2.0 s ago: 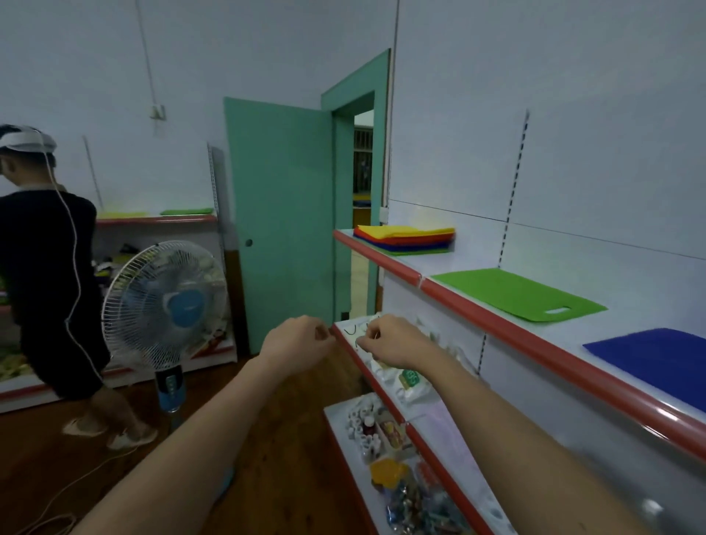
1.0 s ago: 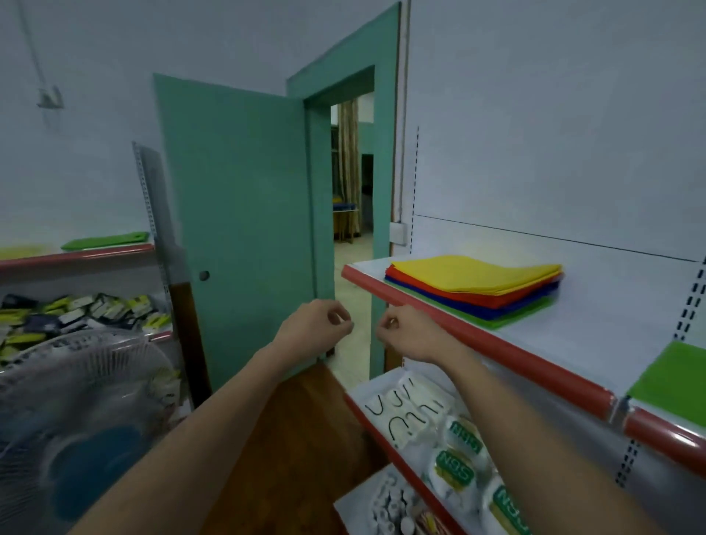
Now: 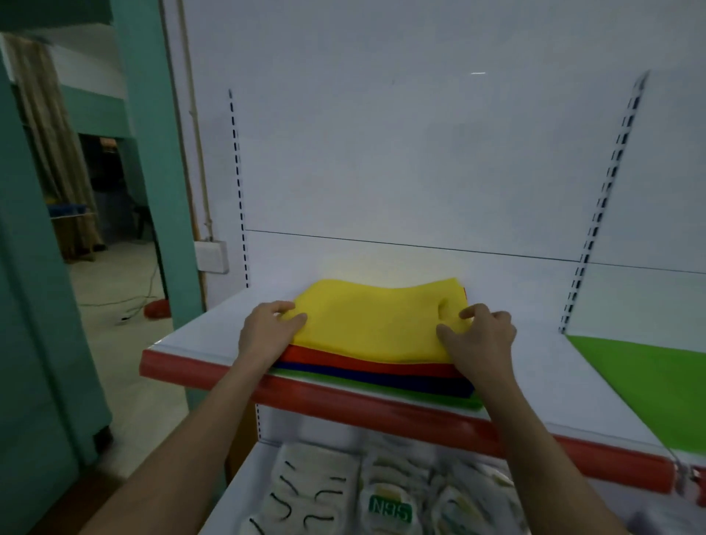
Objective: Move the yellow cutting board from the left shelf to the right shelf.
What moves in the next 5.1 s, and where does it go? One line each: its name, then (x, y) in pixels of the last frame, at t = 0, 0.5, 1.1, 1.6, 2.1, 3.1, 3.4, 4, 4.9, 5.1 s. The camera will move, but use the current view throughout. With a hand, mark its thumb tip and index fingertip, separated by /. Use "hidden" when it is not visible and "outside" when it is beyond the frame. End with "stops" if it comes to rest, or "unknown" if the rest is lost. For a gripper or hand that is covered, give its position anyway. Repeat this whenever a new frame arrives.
yellow cutting board sheet with handle slot: (375, 319) (379, 316) (389, 275) (615, 366) outside hidden hidden hidden outside outside
left hand: (307, 314)/(298, 307) (311, 319)/(292, 313) (313, 284)/(299, 265) (478, 342)/(487, 302) outside unknown
right hand: (441, 326)/(462, 317) (461, 332)/(466, 311) (490, 298)/(472, 287) outside unknown

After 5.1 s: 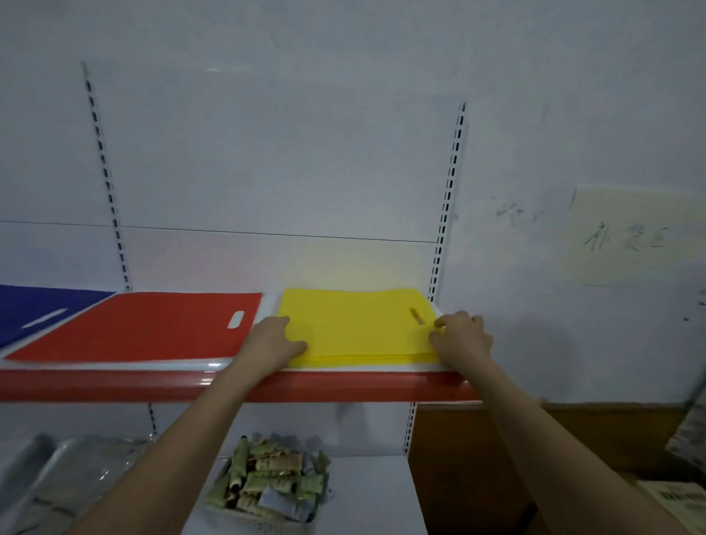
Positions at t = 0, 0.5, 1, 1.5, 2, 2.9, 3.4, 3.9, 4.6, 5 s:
yellow cutting board sheet with handle slot: (357, 323) (306, 321) stops
left hand: (306, 341)/(284, 315) (201, 350)/(189, 345) outside unknown
right hand: (438, 330)/(437, 324) (242, 344)/(242, 354) outside unknown

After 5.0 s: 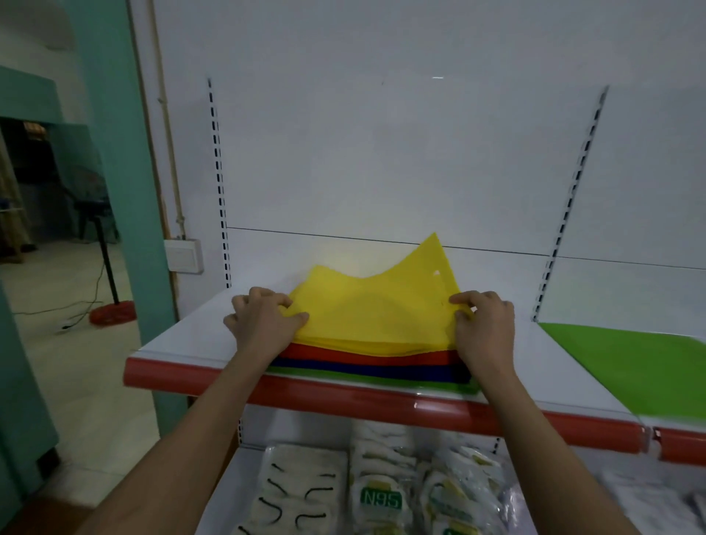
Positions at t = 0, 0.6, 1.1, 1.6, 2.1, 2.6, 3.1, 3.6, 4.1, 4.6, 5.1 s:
yellow cutting board sheet with handle slot: (375, 304) (478, 291) outside hidden hidden hidden hidden outside outside outside outside
left hand: (305, 312)/(289, 305) (384, 290)/(395, 267) (640, 368)/(637, 332) outside unknown
right hand: (467, 318)/(452, 304) (602, 330)/(604, 302) outside unknown

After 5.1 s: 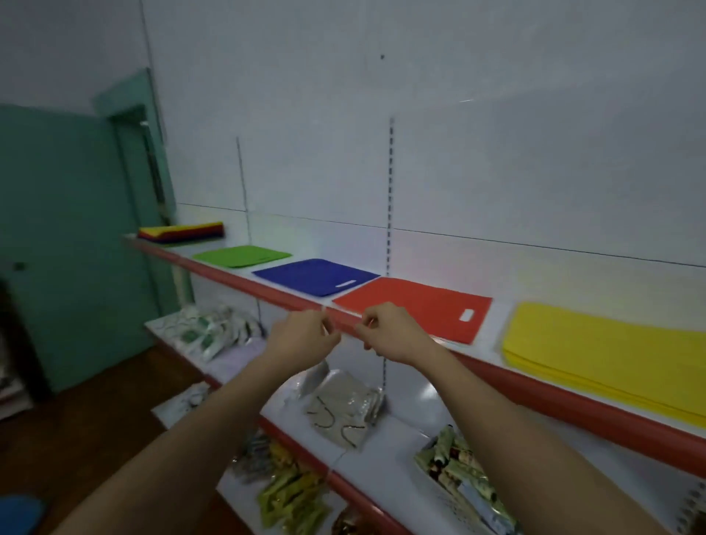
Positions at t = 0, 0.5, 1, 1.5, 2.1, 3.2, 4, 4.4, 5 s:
left hand: (339, 328)/(332, 335) (122, 330)/(116, 341) (38, 309)/(31, 316) (51, 267)/(48, 272) (51, 246)/(54, 250) (148, 221)/(153, 220) (156, 228)/(162, 227) (156, 225)/(157, 224) (160, 215)/(166, 207)
right hand: (358, 327)/(361, 341) (145, 332)/(159, 341) (57, 308)/(66, 318) (62, 265)/(64, 271) (62, 249)/(64, 252) (176, 227)/(182, 227) (183, 233)/(187, 230) (176, 227)/(172, 221) (161, 226)/(169, 220)

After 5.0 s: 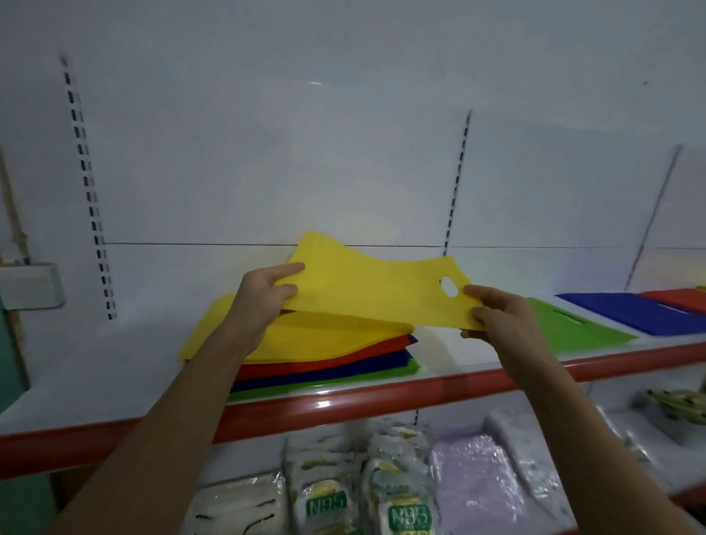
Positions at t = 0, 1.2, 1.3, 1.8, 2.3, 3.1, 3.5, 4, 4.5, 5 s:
yellow cutting board sheet with handle slot: (377, 287) outside outside outside outside outside outside outside outside hidden
left hand: (295, 289)/(302, 262) outside outside outside outside outside outside outside outside outside
right hand: (481, 316)/(465, 294) outside outside outside outside outside outside outside outside outside

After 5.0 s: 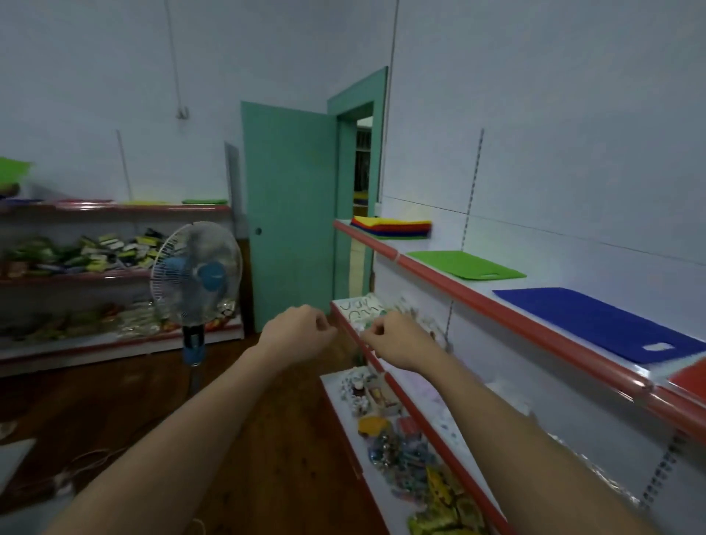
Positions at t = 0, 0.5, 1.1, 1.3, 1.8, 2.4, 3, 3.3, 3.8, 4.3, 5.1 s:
yellow cutting board sheet with handle slot: (389, 221) (389, 221) (389, 221) (389, 221) (389, 221) (389, 221) (389, 223) (387, 221) (384, 209) (382, 225) (371, 310)
left hand: (338, 326)/(328, 336) (301, 275)/(295, 280) (308, 241)/(305, 244) (312, 233)/(309, 236) (335, 215)/(337, 217) (366, 215)/(369, 214) (369, 220)/(372, 220) (368, 220)/(370, 220) (368, 209)/(374, 196) (368, 225)/(382, 216) (376, 294)/(405, 288)
right hand: (363, 331)/(381, 349) (310, 278)/(319, 289) (316, 241)/(321, 249) (322, 237)/(325, 243) (353, 214)/(352, 216) (391, 222)/(397, 221) (395, 226)/(398, 223) (391, 223)/(392, 218) (379, 213)/(386, 208) (362, 232)/(373, 224) (290, 339)/(310, 338)

